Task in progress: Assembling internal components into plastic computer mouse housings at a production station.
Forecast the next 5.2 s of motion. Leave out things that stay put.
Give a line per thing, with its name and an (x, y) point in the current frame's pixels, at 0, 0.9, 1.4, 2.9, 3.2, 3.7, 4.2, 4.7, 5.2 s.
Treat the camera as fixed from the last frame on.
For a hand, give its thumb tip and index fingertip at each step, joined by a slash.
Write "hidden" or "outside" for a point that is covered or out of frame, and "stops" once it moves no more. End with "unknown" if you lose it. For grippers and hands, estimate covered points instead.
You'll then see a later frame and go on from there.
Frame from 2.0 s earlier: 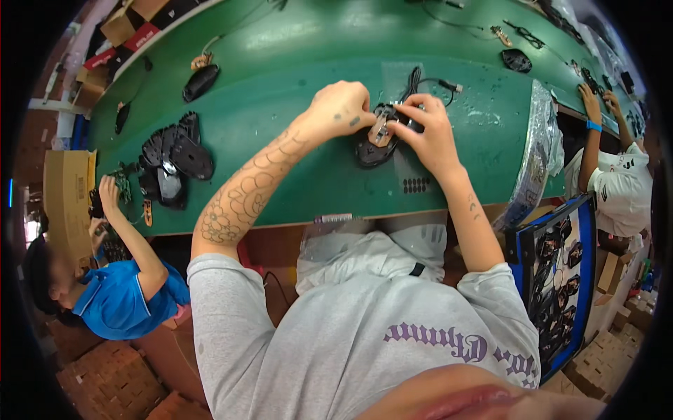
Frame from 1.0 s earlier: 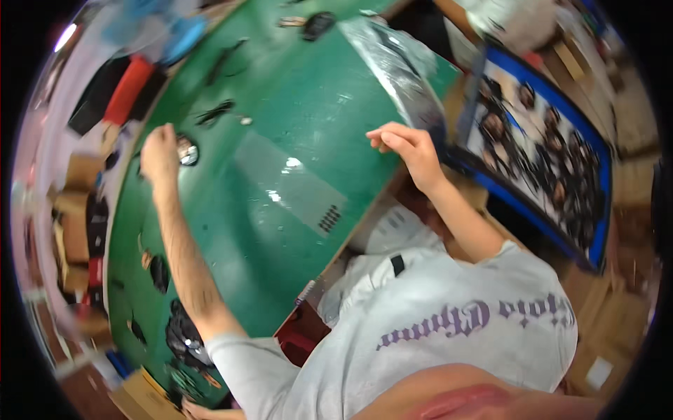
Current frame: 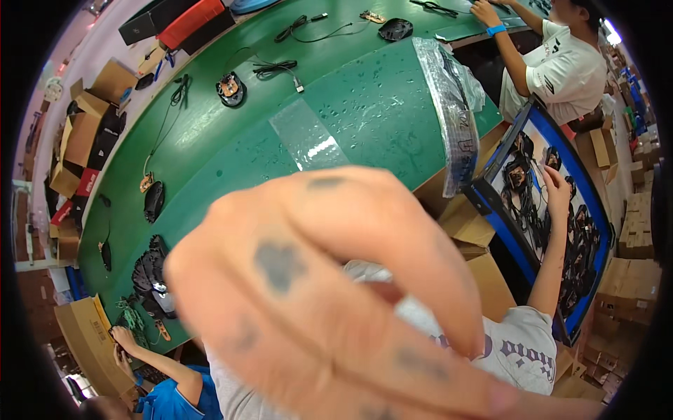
orange circuit board with cable: (146, 182) (146, 182) (146, 182) (245, 117) (257, 117) (261, 119) (263, 119) (265, 118) (269, 118)
left hand: (407, 402)/outside (320, 188)/(319, 159) (336, 179)/(335, 152) (249, 116)/(248, 110) (261, 118)/(259, 109) (267, 120)/(265, 111) (269, 120)/(267, 110) (270, 120)/(270, 110) (274, 118)/(274, 107)
right hand: (545, 175)/(544, 171) (347, 206)/(346, 203) (363, 199)/(361, 196) (282, 103)/(281, 99) (285, 104)/(280, 101) (283, 105)/(286, 96) (285, 107)/(297, 96) (285, 106)/(302, 98) (287, 106)/(300, 102)

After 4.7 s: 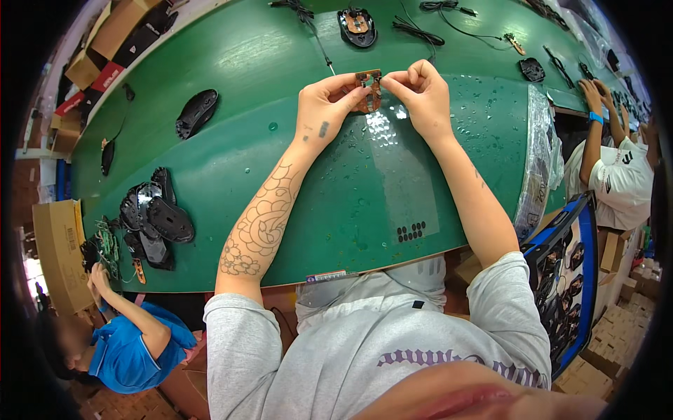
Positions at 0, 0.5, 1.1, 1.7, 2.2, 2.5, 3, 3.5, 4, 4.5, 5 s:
orange circuit board with cable: (368, 91) (375, 96) (373, 112) (370, 108) (365, 109) (365, 111) (365, 116) (366, 112) (367, 108) (359, 104) (358, 107)
left hand: (365, 93)/(368, 80) (371, 93)/(375, 79) (388, 217)/(390, 201) (388, 230)/(389, 226) (389, 228)/(389, 227) (389, 228)/(390, 227) (390, 231)/(390, 231) (389, 231)/(390, 230) (346, 128)/(347, 123) (344, 99)/(341, 92) (344, 98)/(335, 99)
right hand: (387, 85)/(411, 87) (389, 86)/(405, 89) (366, 100)/(367, 104) (360, 94)/(362, 97) (363, 91)/(364, 91) (366, 93)/(366, 95) (367, 99)/(369, 106) unknown

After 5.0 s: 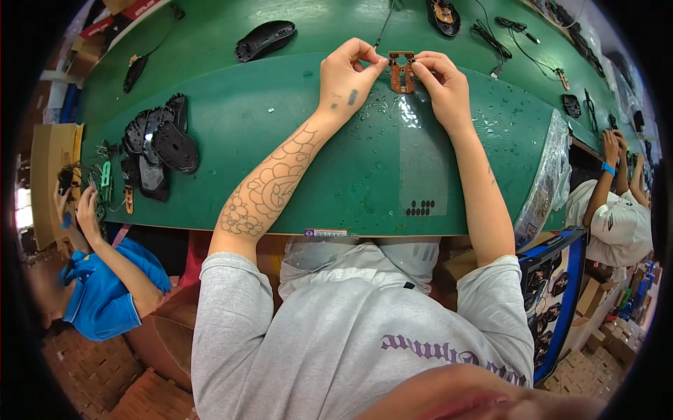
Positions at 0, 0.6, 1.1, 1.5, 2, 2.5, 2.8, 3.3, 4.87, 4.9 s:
orange circuit board with cable: (402, 72) (404, 72) (405, 70) (403, 55) outside (324, 3) (377, 15) stops
left hand: (384, 66)/(376, 65) (388, 66)/(379, 63) (386, 65)/(378, 61) (380, 46)/(380, 43) outside outside (399, 67)/(422, 58) (396, 77)/(417, 69) (404, 88)/(429, 83) (403, 88)/(427, 82)
right hand: (416, 68)/(412, 68) (419, 67)/(414, 66) (418, 66)/(412, 64) (417, 60)/(413, 53) (426, 57)/(426, 44) (411, 53)/(410, 38) (502, 168)/(508, 159) (557, 254)/(561, 262) unknown

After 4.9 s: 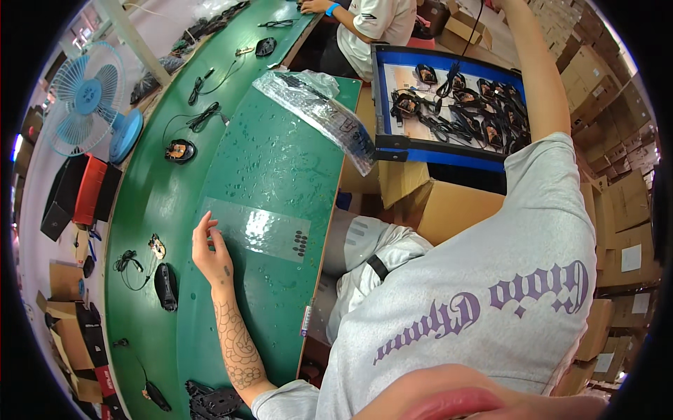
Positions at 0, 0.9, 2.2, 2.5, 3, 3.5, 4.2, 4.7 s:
black mouse base shell: hidden (154, 32) (215, 236) (217, 236) (218, 222) (217, 229) (223, 229) (227, 232)
orange circuit board with cable: hidden (188, 34) (234, 230) (233, 230) (224, 187) (222, 188) hidden hidden
left hand: (214, 234)/(210, 215) (209, 225)/(201, 205) (221, 264)/(216, 262) (217, 265)/(213, 263) (219, 228)/(218, 229) (207, 241)/(205, 244) (217, 238)/(217, 240) (224, 240)/(222, 245)
right hand: outside (192, 35)/(169, 34) (240, 218)/(226, 221) (239, 215)/(233, 213) (222, 177)/(222, 181) (216, 177)/(212, 176) (224, 211)/(219, 209) (225, 211)/(218, 212)

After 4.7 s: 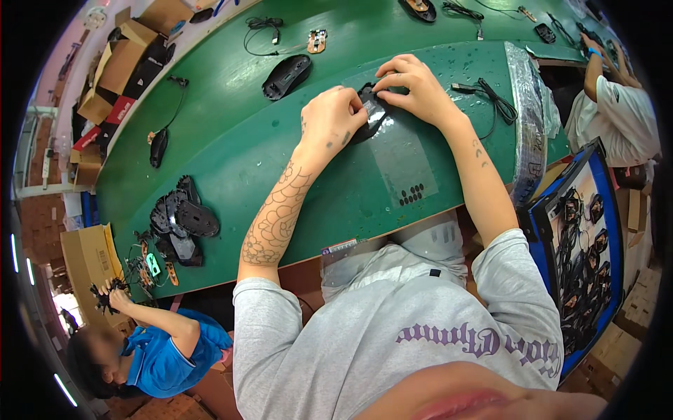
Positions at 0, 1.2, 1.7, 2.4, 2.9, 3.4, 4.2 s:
black mouse base shell: (369, 111) (362, 110) (346, 100) (249, 83) (251, 73) (374, 23) (388, 23)
orange circuit board with cable: hidden hidden (396, 81) (395, 74) (402, 77) (407, 70) (406, 76)
left hand: (360, 113)/(353, 115) (354, 102)/(344, 104) (328, 92)/(325, 92) (246, 93)/(240, 88) (258, 85)/(256, 82) (368, 34)/(365, 32) (398, 76)/(399, 62)
right hand: (387, 95)/(380, 88) (386, 92)/(384, 87) (382, 82)/(383, 78) (399, 69)/(400, 65) (413, 86)/(416, 70) (420, 78)/(413, 60) (431, 73)/(419, 56)

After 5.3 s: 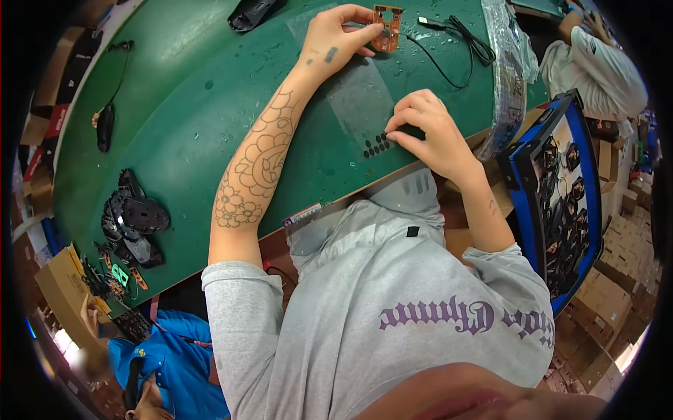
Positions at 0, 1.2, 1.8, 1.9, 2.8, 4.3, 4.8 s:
right hand: (396, 137)/(395, 133) (395, 139)/(395, 135) (396, 137)/(396, 134) (395, 137)/(395, 134) (394, 140)/(399, 135) (404, 22)/(434, 24) (400, 20)/(430, 26)

